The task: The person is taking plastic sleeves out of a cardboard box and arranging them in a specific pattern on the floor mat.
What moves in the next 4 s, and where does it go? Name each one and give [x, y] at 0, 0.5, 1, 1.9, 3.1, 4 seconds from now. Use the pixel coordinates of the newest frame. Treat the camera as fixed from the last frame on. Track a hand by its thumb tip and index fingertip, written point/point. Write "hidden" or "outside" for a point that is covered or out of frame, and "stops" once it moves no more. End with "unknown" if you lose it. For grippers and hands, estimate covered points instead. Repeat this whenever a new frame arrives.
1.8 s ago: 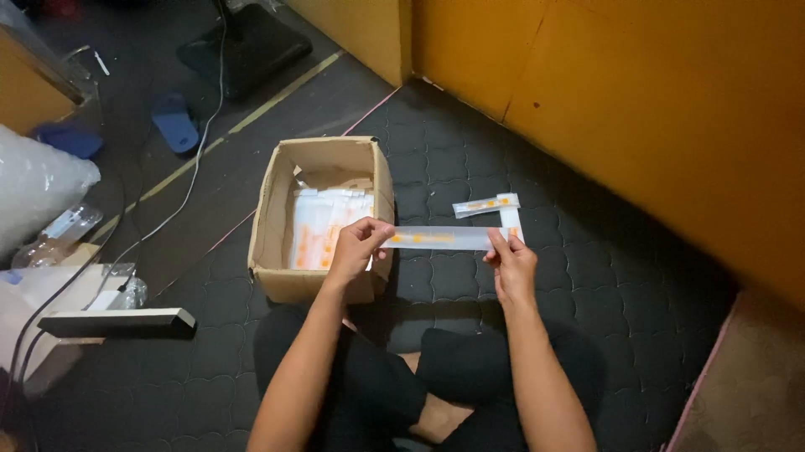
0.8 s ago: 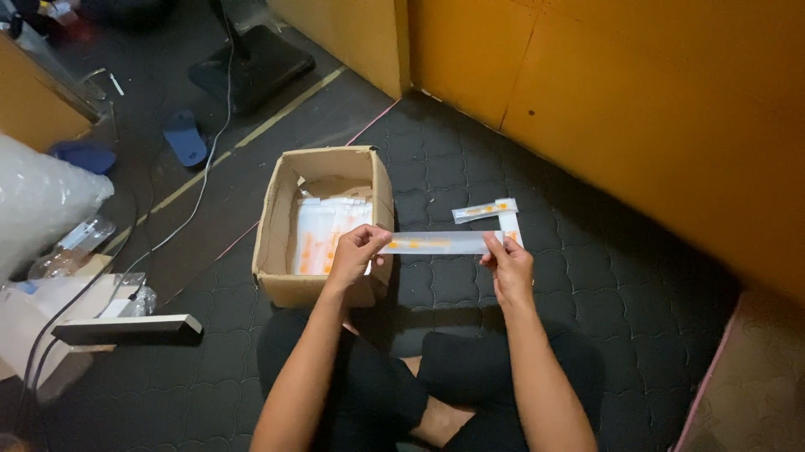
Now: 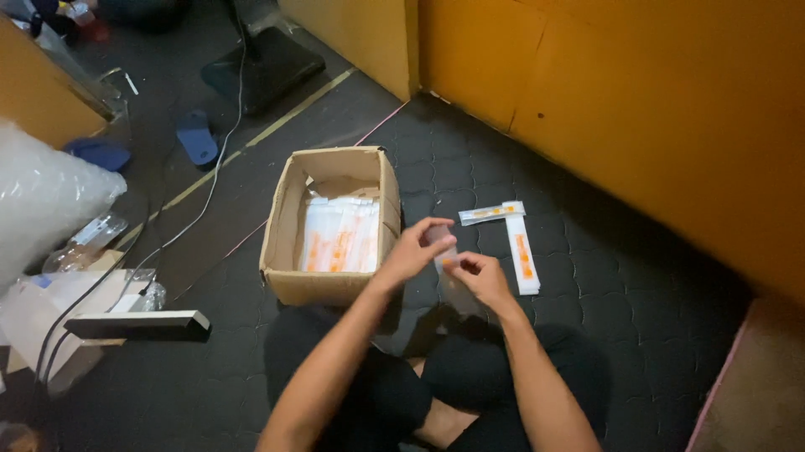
clear plastic sleeve with orange print: [453, 272] [465, 247] [444, 239] [442, 260] [502, 247] [507, 246]
short plastic packet with orange print: [491, 212] [491, 212] [491, 212] [491, 212] [479, 213] [469, 202]
left hand: [454, 241]/[453, 222] [428, 262]/[426, 262] [390, 241]/[390, 242] [397, 237]/[399, 232] [463, 222]/[462, 208] [454, 209]/[451, 200]
right hand: [447, 269]/[449, 268] [477, 245]/[484, 244] [495, 236]/[498, 235] [477, 254]/[488, 231] [517, 243]/[518, 240] [495, 248]/[524, 239]

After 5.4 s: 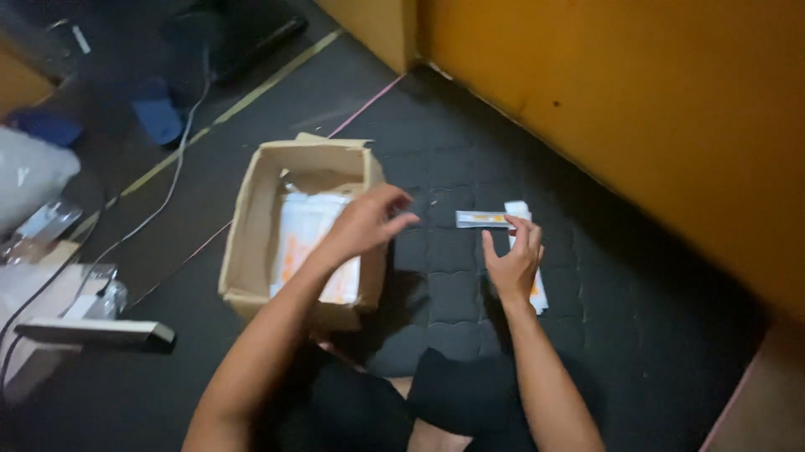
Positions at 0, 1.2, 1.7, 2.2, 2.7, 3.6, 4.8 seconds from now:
clear plastic sleeve with orange print: hidden hidden hidden [328, 186] [430, 264] [434, 274] [452, 263]
left hand: [411, 222]/[407, 202] [330, 244]/[327, 223] [332, 239]/[322, 222] [317, 205]/[315, 189] [380, 265]/[382, 257] [380, 263]/[381, 258] [387, 262]/[383, 247]
right hand: [484, 232]/[505, 217] [350, 231]/[376, 202] [351, 222]/[363, 201] [332, 180]/[342, 177] [473, 262]/[480, 260] [488, 276]/[490, 268] [506, 276]/[528, 251]

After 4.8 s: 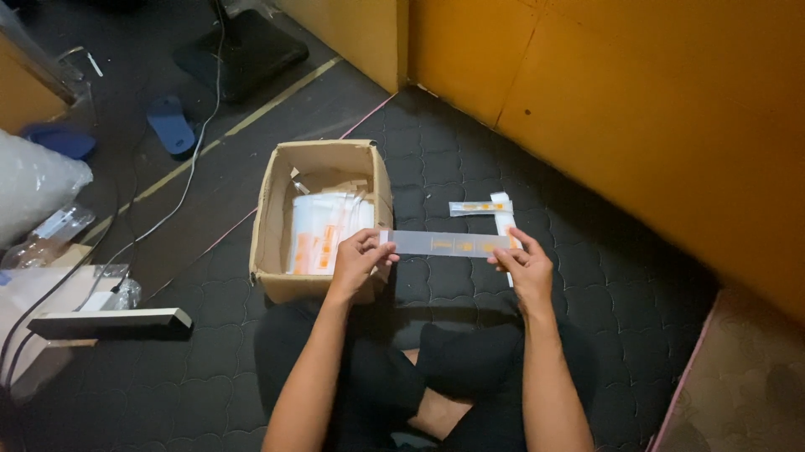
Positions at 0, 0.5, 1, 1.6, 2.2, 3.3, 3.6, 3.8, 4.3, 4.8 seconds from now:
clear plastic sleeve with orange print: [449, 244] [445, 247] [447, 243] [446, 248] [439, 244] [435, 253] [435, 255] [434, 256] [433, 257] [431, 246]
left hand: [392, 245]/[387, 233] [388, 240]/[388, 241] [389, 243]/[390, 242] [385, 243]/[387, 244] [384, 243]/[383, 244] [439, 200]/[439, 196] [438, 203]/[438, 198] [437, 204]/[437, 199] [435, 204]/[436, 202] [435, 201]/[432, 197]
right hand: [497, 252]/[514, 230] [499, 253]/[501, 250] [497, 251]/[510, 238] [422, 238]/[415, 259] [494, 245]/[496, 243] [428, 307]/[431, 308] [431, 311]/[429, 309] [429, 310]/[428, 309] [428, 311]/[431, 306] [434, 297]/[434, 296]

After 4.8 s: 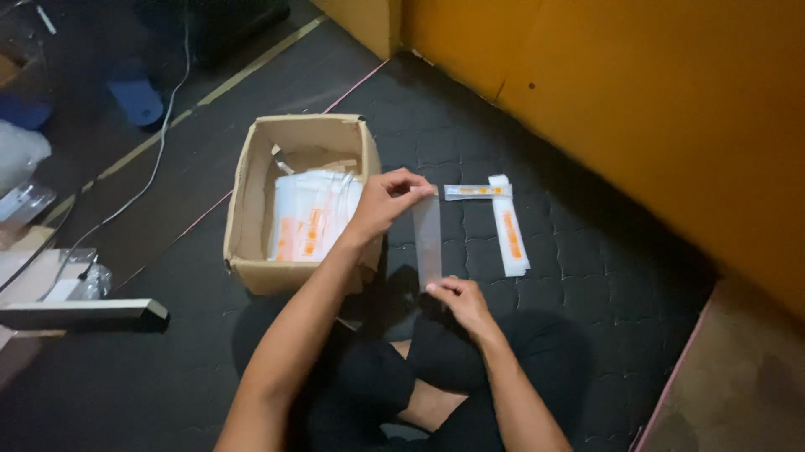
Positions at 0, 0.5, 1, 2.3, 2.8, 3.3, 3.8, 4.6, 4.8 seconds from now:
clear plastic sleeve with orange print: [428, 240] [440, 262] [450, 269] [439, 242] [436, 240] [436, 228] [446, 228] stops
left hand: [433, 194]/[430, 189] [438, 330]/[438, 325] [440, 337]/[450, 334] [433, 176]/[435, 177] [440, 179]/[440, 178] [409, 171]/[408, 171] [385, 237]/[379, 236] stops
right hand: [429, 290]/[429, 290] [447, 210]/[439, 198] [453, 220]/[451, 194] [437, 249]/[437, 245] [430, 291]/[430, 287] [458, 273]/[456, 272] [501, 219]/[502, 221] [494, 230]/[496, 233] [493, 230]/[495, 232]

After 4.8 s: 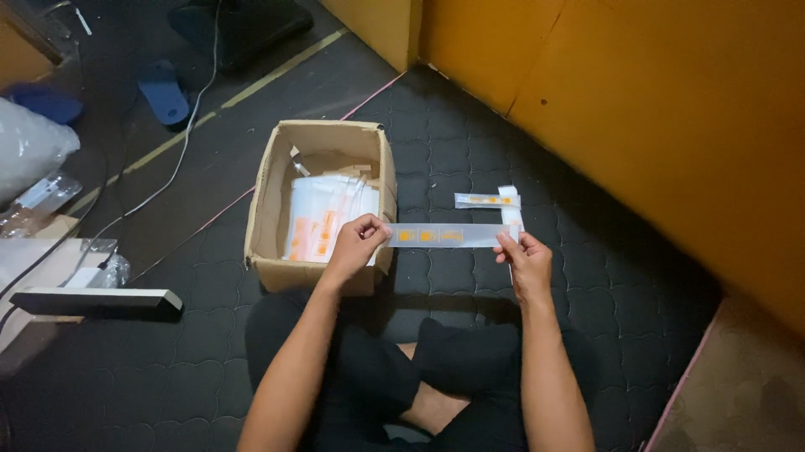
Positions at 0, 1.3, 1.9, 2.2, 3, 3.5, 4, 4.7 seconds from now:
clear plastic sleeve with orange print: [449, 235] [456, 244] [460, 250] [449, 233] [445, 243] [442, 244] [442, 243] [490, 231]
left hand: [388, 234]/[387, 233] [453, 257]/[431, 229] [464, 183]/[473, 192] [445, 173]/[466, 177] [451, 180]/[442, 205] [445, 184]/[433, 207] [444, 182]/[431, 208] [486, 179]/[480, 197]
right hand: [499, 235]/[502, 237] [458, 195]/[455, 199] [454, 205]/[470, 194] [440, 226]/[444, 226] [441, 297]/[442, 294] [441, 304]/[441, 301] [441, 303]/[440, 299] [496, 227]/[492, 225]

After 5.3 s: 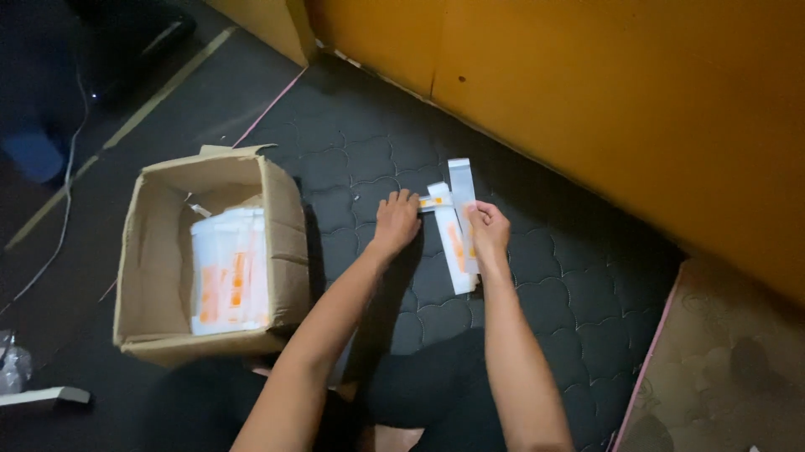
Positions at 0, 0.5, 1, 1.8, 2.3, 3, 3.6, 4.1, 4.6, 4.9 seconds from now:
clear plastic sleeve with orange print: [467, 218] [457, 232] [456, 222] [448, 224] [452, 219] [452, 245] stops
short plastic packet with orange print: [426, 203] [412, 189] [414, 191] [422, 194] [426, 196] [403, 211] stops
clear plastic sleeve with orange print: hidden hidden hidden hidden hidden hidden hidden hidden [258, 225] [240, 241]
left hand: [416, 222]/[414, 198] [389, 198]/[387, 196] [394, 202]/[391, 199] [401, 200]/[399, 198] [408, 200]/[405, 197] [246, 255]/[235, 231] [280, 264]/[281, 254] [268, 265]/[272, 260] [257, 228]/[263, 227] [228, 225]/[238, 230]
right hand: [471, 207]/[473, 203] [463, 217]/[466, 216] [446, 234]/[475, 223] [435, 233]/[462, 226] [436, 217]/[461, 214] [312, 241]/[314, 228] [290, 262]/[311, 250] [289, 261]/[310, 244] [259, 237]/[266, 240] [267, 256]/[271, 258]

